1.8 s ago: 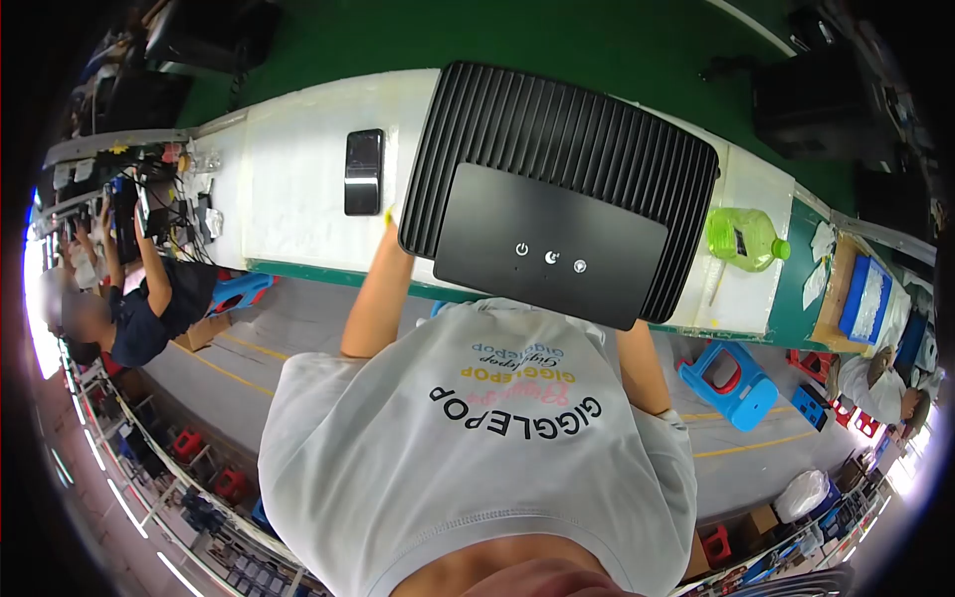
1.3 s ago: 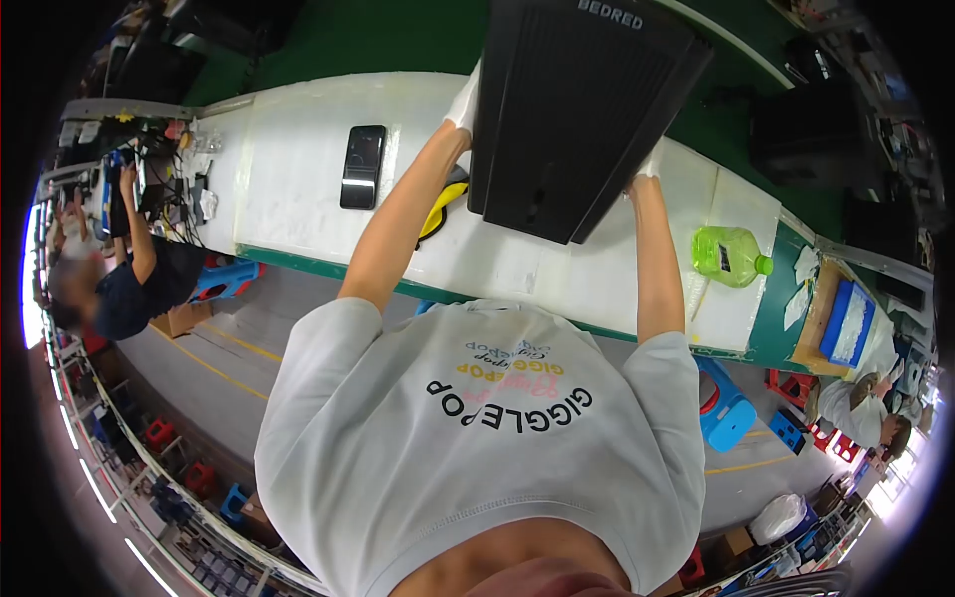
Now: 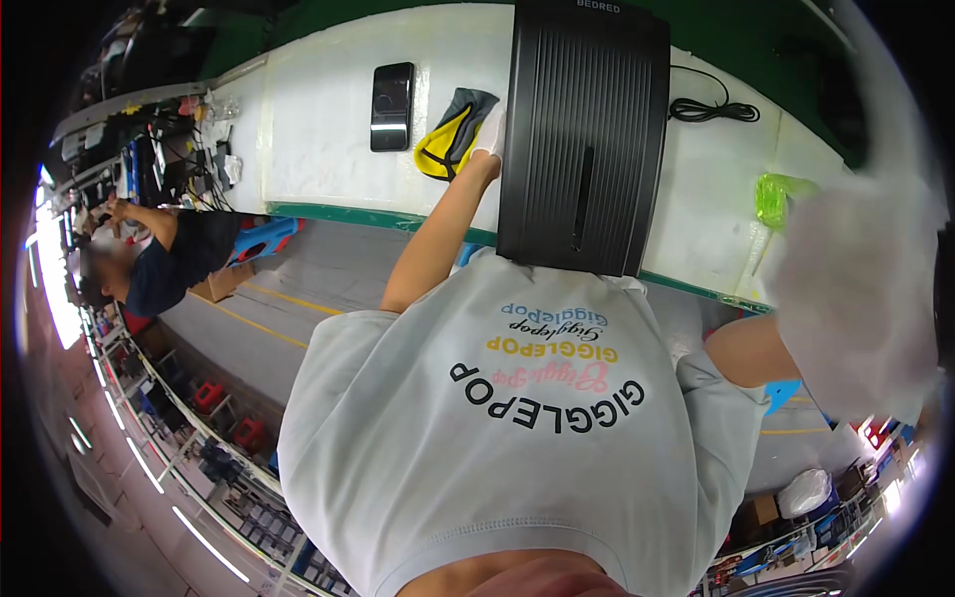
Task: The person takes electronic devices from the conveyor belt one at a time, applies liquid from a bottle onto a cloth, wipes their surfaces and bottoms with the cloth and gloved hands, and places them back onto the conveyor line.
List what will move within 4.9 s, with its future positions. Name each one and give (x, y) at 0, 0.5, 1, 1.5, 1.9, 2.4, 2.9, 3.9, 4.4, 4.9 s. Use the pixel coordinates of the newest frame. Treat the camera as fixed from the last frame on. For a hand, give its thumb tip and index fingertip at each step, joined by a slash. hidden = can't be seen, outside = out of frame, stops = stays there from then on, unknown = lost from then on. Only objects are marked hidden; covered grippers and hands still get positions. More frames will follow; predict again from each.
black dehumidifier with power cord: (582, 137) (584, 135) (581, 138) (577, 140) (577, 137) (580, 111) (580, 111) (588, 137) (557, 121) (576, 129)
left hand: (509, 106)/(526, 108) (511, 108)/(524, 110) (513, 113)/(525, 116) (512, 117)/(524, 122) (513, 113)/(524, 118) (438, 4)/outside unknown

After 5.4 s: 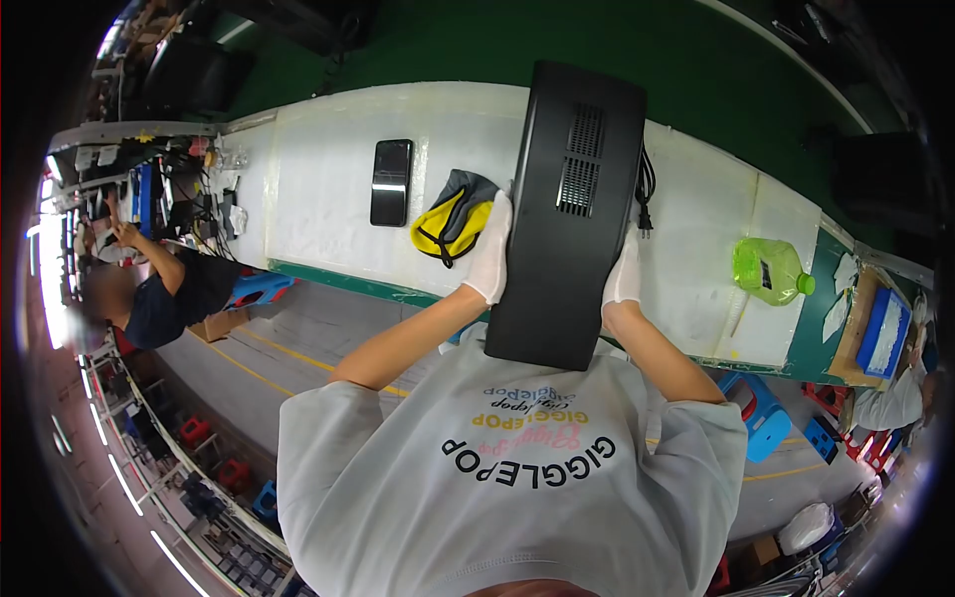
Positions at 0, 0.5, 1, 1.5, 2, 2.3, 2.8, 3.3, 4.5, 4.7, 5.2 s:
black dehumidifier with power cord: (567, 216) (626, 235) (616, 223) (597, 221) (590, 222) (555, 212) (524, 206) (504, 205) (625, 226) stops
left hand: (502, 196)/(527, 187) (581, 212)/(576, 183) (545, 174)/(565, 183) (574, 201)/(544, 171) (531, 193)/(534, 184) (488, 167)/(512, 173) (438, 164)/(458, 178) (432, 179)/(448, 183) (565, 207)/(567, 194) (572, 208)/(572, 189) (572, 203)/(567, 179)
right hand: (634, 224)/(603, 222) (710, 216)/(680, 208) (693, 203)/(666, 194) (671, 192)/(636, 189) (668, 214)/(637, 201) (623, 197)/(627, 184) (621, 187)/(588, 173) (570, 228)/(560, 236) (695, 218)/(682, 200) stops

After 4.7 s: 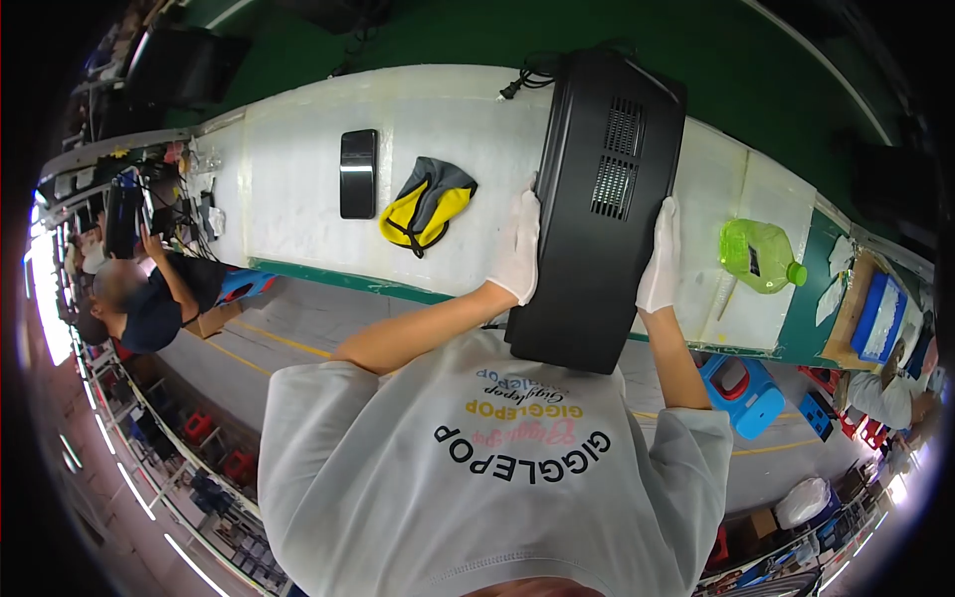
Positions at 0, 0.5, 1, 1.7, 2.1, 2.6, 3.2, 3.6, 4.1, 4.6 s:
black dehumidifier with power cord: (597, 212) (592, 212) (585, 208) (622, 166) (683, 56) (688, 17) (707, 44) (731, 88) (746, 71) (754, 63)
yellow and gray cloth: (425, 204) (425, 204) (425, 204) (425, 204) (425, 204) (425, 204) (544, 22) hidden hidden (843, 47)
left hand: (531, 200)/(535, 177) (533, 193)/(530, 165) (547, 77)/(530, 54) (488, 52)/(506, 63) outside (478, 145)/(461, 115) (514, 41)/(498, 39) (820, 49)/(829, 51) (810, 13)/(820, 14) (786, 41)/(792, 42)
right hand: (671, 207)/(656, 187) (667, 204)/(650, 183) (657, 301)/(633, 291) (705, 247)/(722, 220) (821, 84)/(812, 60) (762, 35)/(791, 13) (833, 78)/(791, 40) (858, 122)/(788, 60) (855, 97)/(789, 43) (842, 89)/(788, 84)

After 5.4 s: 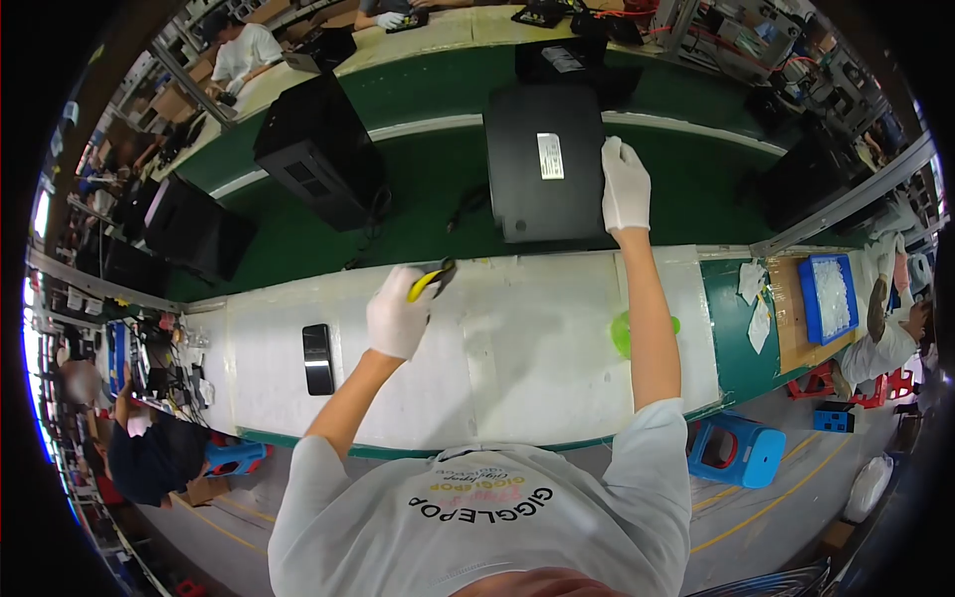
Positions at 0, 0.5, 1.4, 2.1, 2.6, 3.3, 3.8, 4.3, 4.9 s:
black dehumidifier with power cord: (545, 161) (550, 138) (567, 154) (565, 135) (541, 131) (501, 146) stops
yellow and gray cloth: (428, 284) (389, 343) hidden (373, 390) stops
black dehumidifier with power cord: (321, 151) (321, 151) (321, 151) (321, 151) (350, 142) (405, 224) (449, 331) (461, 342) (488, 348)
left hand: (430, 286)/(420, 282) (394, 345)/(385, 345) (510, 229)/(509, 224) (424, 186)/(416, 168) (310, 116)/(308, 117) (432, 289)/(373, 252) (434, 402)/(425, 394) (380, 296)/(394, 276) (392, 359)/(409, 343)
right hand: (611, 139)/(597, 153) (616, 97)/(615, 105) (606, 126)/(627, 142) (606, 98)/(608, 88) (572, 59)/(589, 51) (399, 138)/(423, 183) (351, 277)/(415, 279) (463, 230)/(454, 248) (548, 366)/(537, 363)

